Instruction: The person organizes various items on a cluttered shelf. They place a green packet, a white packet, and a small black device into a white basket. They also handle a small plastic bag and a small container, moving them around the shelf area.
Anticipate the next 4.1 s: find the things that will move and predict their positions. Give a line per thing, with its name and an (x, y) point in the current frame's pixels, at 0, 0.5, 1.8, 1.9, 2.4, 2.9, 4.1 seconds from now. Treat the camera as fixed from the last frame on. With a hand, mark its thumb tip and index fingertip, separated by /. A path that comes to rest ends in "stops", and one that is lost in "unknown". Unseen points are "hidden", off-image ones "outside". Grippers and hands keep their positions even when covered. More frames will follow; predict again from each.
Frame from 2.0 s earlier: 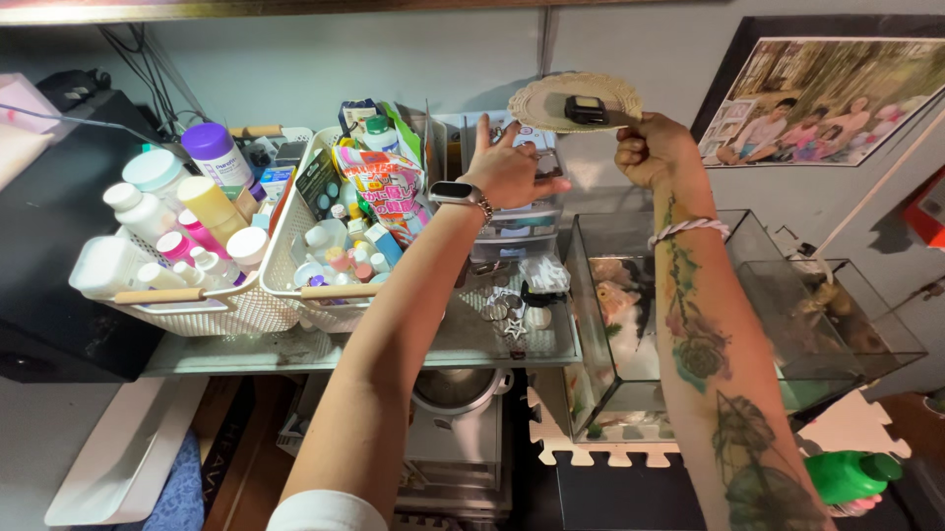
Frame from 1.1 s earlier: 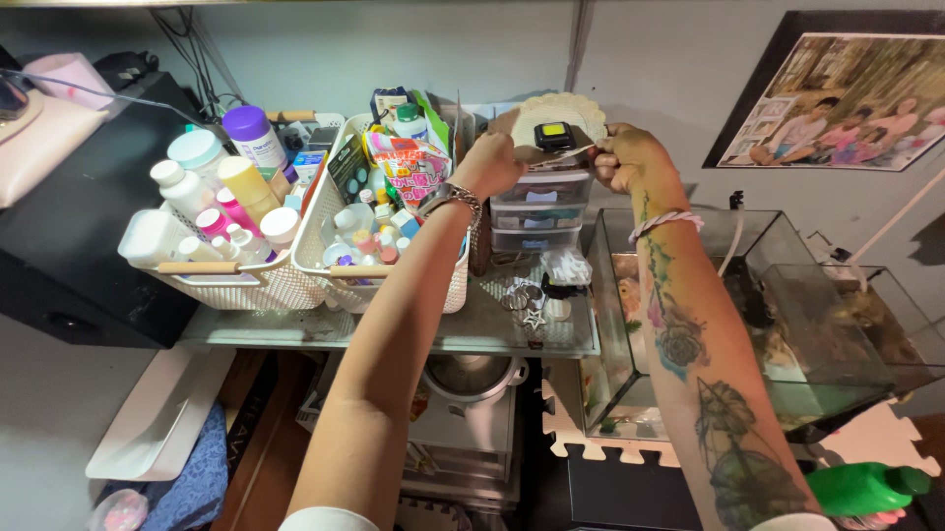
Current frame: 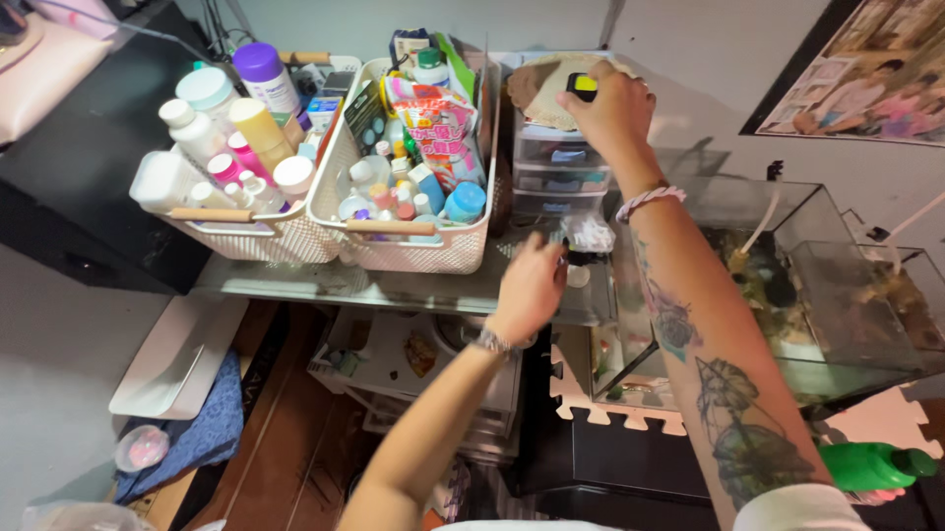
small black light with yellow panel: (585, 87) (588, 78) (508, 303) (498, 310) (471, 356) hidden hidden
clear plastic box with blue label: (589, 233) (589, 233) (546, 193) (534, 195) (485, 300) (286, 317) (203, 295)
left hand: (562, 267)/(560, 260) (530, 287)/(531, 274) (500, 303)/(505, 282) (485, 290)/(492, 283) (472, 327)/(478, 327) (318, 325)/(321, 322) (270, 306)/(267, 321)
right hand: (562, 100)/(590, 77) (582, 93)/(601, 59) (553, 187)/(565, 187) (551, 177)/(552, 184) (521, 300)/(490, 291) (389, 307)/(380, 310) (499, 311)/(501, 308)

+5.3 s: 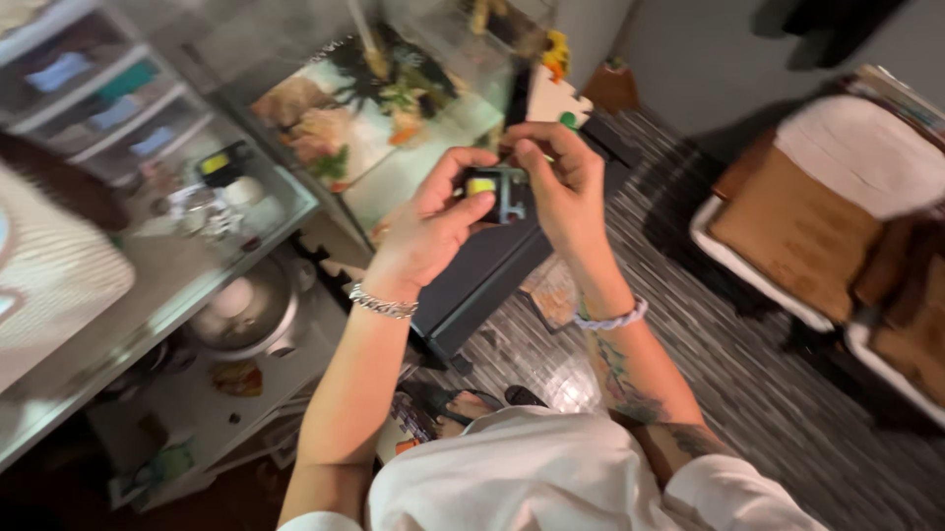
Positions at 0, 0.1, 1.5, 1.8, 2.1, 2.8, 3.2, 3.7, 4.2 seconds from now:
small black light with yellow panel: (495, 195) (489, 197) (174, 377) (164, 382) (192, 375) (159, 386) (125, 399) outside outside
small black light with yellow panel: (223, 165) (223, 165) hidden (146, 258) (146, 373) (149, 379) (143, 414) outside outside
left hand: (489, 197)/(491, 162) (484, 200)/(486, 164) (192, 388)/(148, 371) (183, 384)/(138, 377) (214, 363)/(185, 347) (186, 375)/(145, 351) (109, 412)/(111, 400) outside outside
right hand: (523, 142)/(512, 135) (518, 143)/(506, 136) (210, 168)/(201, 137) (140, 283)/(152, 252) (164, 398)/(111, 350) (138, 384)/(109, 355) (93, 369)/(72, 358) (93, 348)/(78, 343) (141, 334)/(126, 324)

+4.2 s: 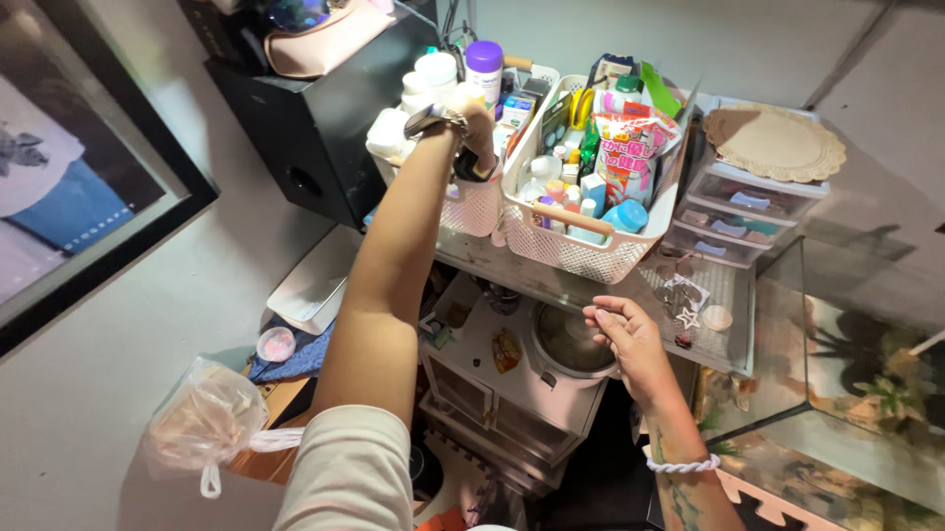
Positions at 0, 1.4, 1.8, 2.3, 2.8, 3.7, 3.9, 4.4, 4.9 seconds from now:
small round white container: (716, 317) (716, 317) (741, 280) (779, 223) (767, 149) (776, 147) stops
metal keychain with white star: (684, 304) (684, 304) (705, 305) (718, 292) stops
left hand: (491, 162)/(482, 155) (691, 312)/(702, 303) (680, 320)/(702, 305) (669, 299)/(685, 281) (657, 293)/(664, 273) (522, 255)/(534, 235) (520, 206)/(529, 197) (573, 202)/(569, 182) (564, 203)/(560, 176)
right hand: (600, 314)/(595, 300) (706, 364)/(716, 338) (703, 340)/(739, 309) (759, 229)/(788, 225) (756, 155)/(772, 142) (631, 224)/(621, 188) (625, 198)/(616, 164) (632, 194)/(620, 169) (630, 194)/(621, 174)

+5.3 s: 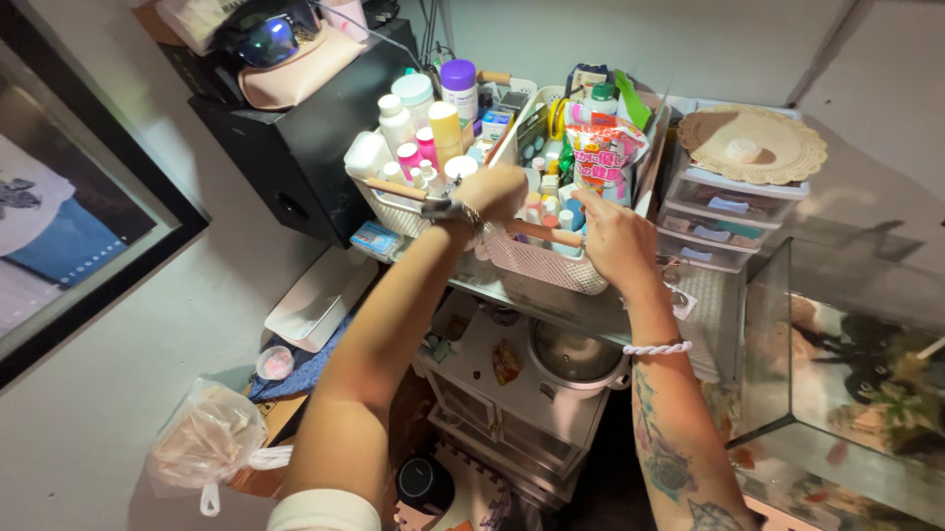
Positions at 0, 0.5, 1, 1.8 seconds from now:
left hand: (513, 199)/(513, 197) (516, 215)/(511, 196) (512, 168)/(501, 158) (466, 172)/(459, 168)
right hand: (589, 211)/(576, 192) (584, 213)/(573, 199) (547, 194)/(540, 183) (523, 191)/(531, 183)

